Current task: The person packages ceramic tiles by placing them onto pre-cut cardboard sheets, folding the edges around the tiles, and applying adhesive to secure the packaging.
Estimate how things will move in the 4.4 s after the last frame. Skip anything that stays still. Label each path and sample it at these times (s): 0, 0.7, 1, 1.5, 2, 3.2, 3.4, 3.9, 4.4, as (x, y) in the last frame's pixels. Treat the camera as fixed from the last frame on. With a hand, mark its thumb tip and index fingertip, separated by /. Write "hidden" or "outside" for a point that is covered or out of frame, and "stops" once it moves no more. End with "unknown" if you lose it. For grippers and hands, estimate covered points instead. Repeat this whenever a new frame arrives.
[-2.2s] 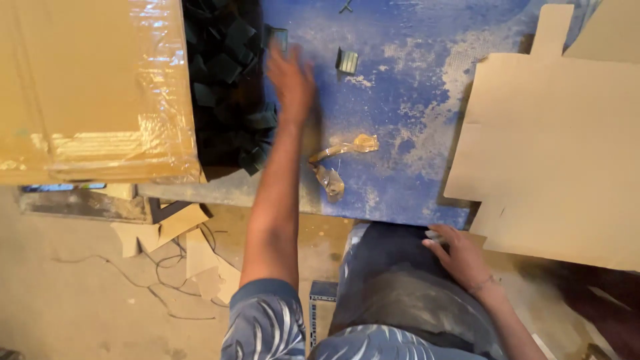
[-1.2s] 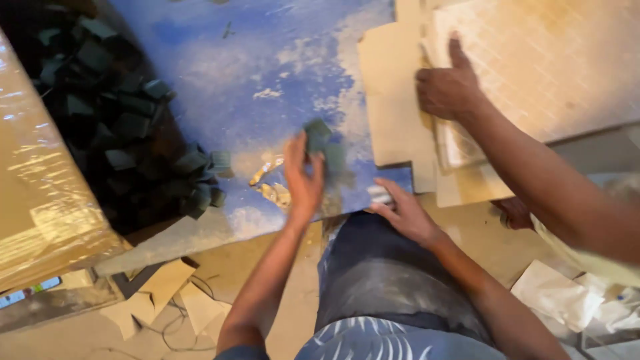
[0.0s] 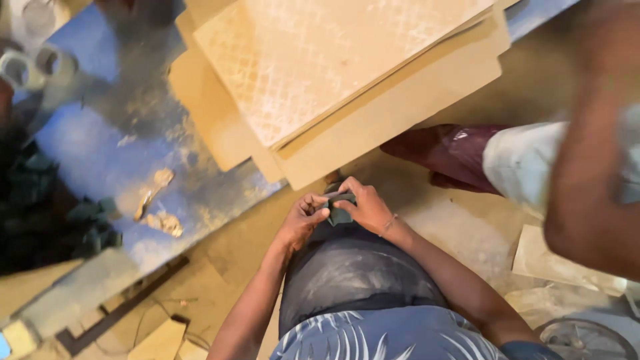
dark green corner protector: (342, 208) (549, 43) (516, 53) (519, 55) (513, 61) (507, 63) (510, 60) (519, 44) hidden
dark green corner protector: (326, 205) (309, 189) (292, 201) (296, 184) (279, 184) (283, 181) (285, 176) (291, 174) hidden
pre-cut cardboard sheet: (345, 90) (345, 90) (345, 90) (345, 90) (345, 90) (372, 77) (376, 74) (379, 75) (388, 87)
stack of ceramic tiles: (335, 50) (335, 50) (335, 50) (335, 50) (335, 50) (335, 50) (335, 50) (335, 50) (380, 58)
left hand: (330, 212)/(330, 202) (308, 180)/(300, 177) (289, 193)/(279, 190) (290, 175)/(280, 167) (275, 175)/(269, 177) (279, 179)/(268, 182) (280, 175)/(268, 177) (290, 172)/(277, 171) (303, 189)/(290, 164)
right hand: (338, 203)/(343, 192) (542, 48)/(540, 49) (511, 56)/(514, 44) (523, 49)/(503, 49) (517, 50)/(508, 53) (509, 61)/(519, 51) (508, 59)/(516, 61) (514, 50)/(515, 55) (512, 72)/(507, 35)

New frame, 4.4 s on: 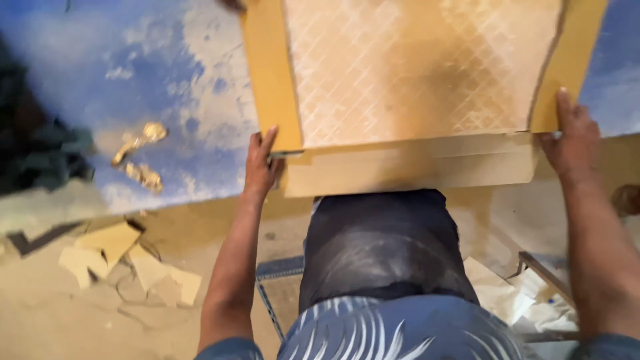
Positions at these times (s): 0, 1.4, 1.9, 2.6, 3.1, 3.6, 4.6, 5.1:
pre-cut cardboard sheet: (415, 85) (385, 76) (376, 38) hidden hidden hidden hidden hidden
stack of ceramic tiles: (420, 68) (372, 77) (366, 33) hidden hidden hidden hidden hidden
pre-cut cardboard sheet: hidden hidden hidden outside (501, 25) (509, 47) (470, 89) (412, 63)
left hand: (278, 156)/(274, 128) (353, 120)/(309, 146) (344, 93)/(300, 105) (514, 203)/(549, 179) (398, 144)/(413, 85) (394, 76)/(391, 28) (493, 102)/(505, 55) (211, 116)/(197, 107)
right hand: (540, 135)/(563, 97) outside unknown

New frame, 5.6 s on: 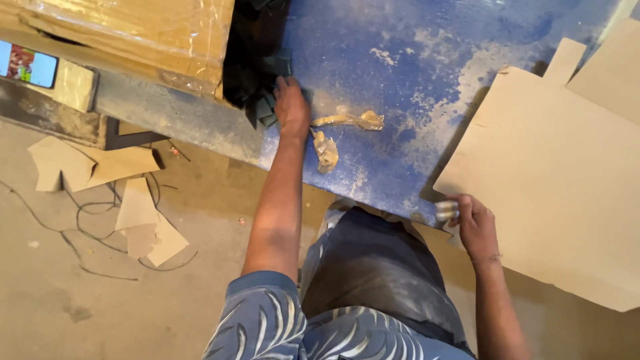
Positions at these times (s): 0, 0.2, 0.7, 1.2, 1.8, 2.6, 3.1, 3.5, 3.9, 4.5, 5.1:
pre-cut cardboard sheet: (555, 175) (568, 169) stops
dark green corner protector: (303, 98) (332, 117) (404, 192) (404, 199) (404, 201) (357, 260) (399, 218) (393, 143) (390, 169) (390, 183) (386, 180)
dark green corner protector: hidden hidden (253, 126) (238, 114) (239, 108) (352, 206) (408, 247) hidden hidden hidden hidden
left hand: (296, 96)/(293, 81) (321, 117)/(328, 105) (351, 146)/(350, 128) (244, 121)/(233, 106) (239, 112)/(235, 105) (336, 211)/(348, 199) (391, 240)/(413, 241) (371, 218)/(387, 219) (375, 239)/(382, 239) (405, 214)/(401, 208) (394, 216)/(392, 211)
right hand: (462, 195)/(445, 198) (440, 187)/(427, 187) (408, 185)/(404, 174) (411, 193)/(410, 184) (411, 197)/(410, 188) (359, 262)/(362, 260) (401, 218)/(403, 213) (399, 143)/(402, 136) (392, 177)/(392, 173) (394, 186)/(394, 182) (390, 183)/(390, 178)

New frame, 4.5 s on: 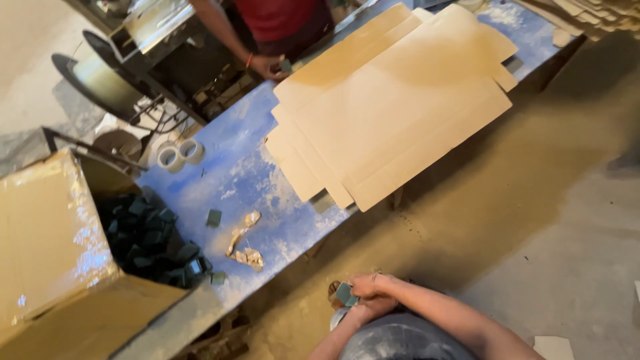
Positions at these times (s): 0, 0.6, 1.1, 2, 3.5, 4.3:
pre-cut cardboard sheet: (388, 103) (388, 103) (388, 103) (388, 103) (388, 103) (349, 96)
dark green corner protector: (346, 294) (341, 296) (341, 299) (343, 299) (442, 134) (436, 142)
left hand: (385, 293)/(381, 294) (388, 303)/(386, 303) (395, 304)/(397, 305) (395, 300)/(397, 300) (297, 249)/(295, 249) (293, 247)/(284, 254)
right hand: (352, 292)/(353, 290) (348, 294)/(348, 292) (346, 299)/(345, 296) (348, 298)/(348, 294) (444, 135)/(444, 132) (436, 139)/(440, 135)

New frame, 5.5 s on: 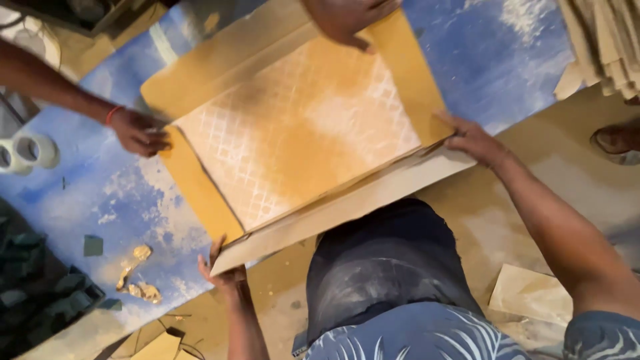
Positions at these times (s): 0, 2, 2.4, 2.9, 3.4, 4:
pre-cut cardboard sheet: (295, 135) outside hidden hidden hidden hidden
stack of ceramic tiles: (297, 130) outside hidden hidden hidden hidden
pre-cut cardboard sheet: hidden hidden (325, 38) (316, 71) (315, 57) (315, 78)
left hand: (200, 260)/(216, 238) (309, 132)/(291, 121) (398, 185)/(406, 152) (326, 177)/(308, 136) (280, 122)/(260, 92) (254, 75)/(254, 71)
right hand: (446, 144)/(438, 111) outside (388, 156)/(373, 136) (355, 184)/(358, 168) (350, 173)/(357, 210) (348, 181)/(361, 200)

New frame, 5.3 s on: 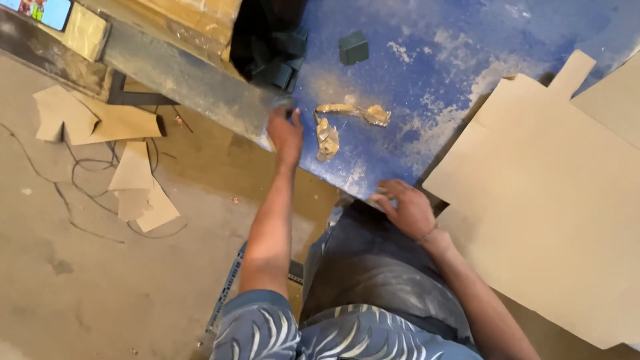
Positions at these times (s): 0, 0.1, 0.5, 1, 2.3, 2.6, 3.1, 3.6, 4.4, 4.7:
dark green corner protector: (284, 106) (308, 111) (403, 186) (379, 184) (430, 296) (448, 326) (451, 325) (439, 307) (631, 321) outside
dark green corner protector: (353, 48) (353, 48) (353, 48) (331, 56) (439, 280) (442, 271) (421, 207) (424, 176) (404, 192) (405, 178)
left hand: (297, 113)/(288, 108) (309, 123)/(307, 123) (374, 164)/(373, 141) (343, 73)/(342, 56) (424, 270)/(433, 261) (425, 268)/(434, 254) (417, 211)/(422, 193) (425, 180)/(419, 161) (399, 178)/(394, 163) (398, 169)/(392, 150)
right hand: (378, 194)/(384, 186) (366, 195)/(371, 183) (406, 185)/(400, 182) (382, 184)/(377, 183) (410, 284)/(415, 276) (419, 310)/(416, 291) (434, 327)/(419, 308) (418, 311)/(413, 295) (605, 304)/(605, 295) (606, 300)/(598, 288)

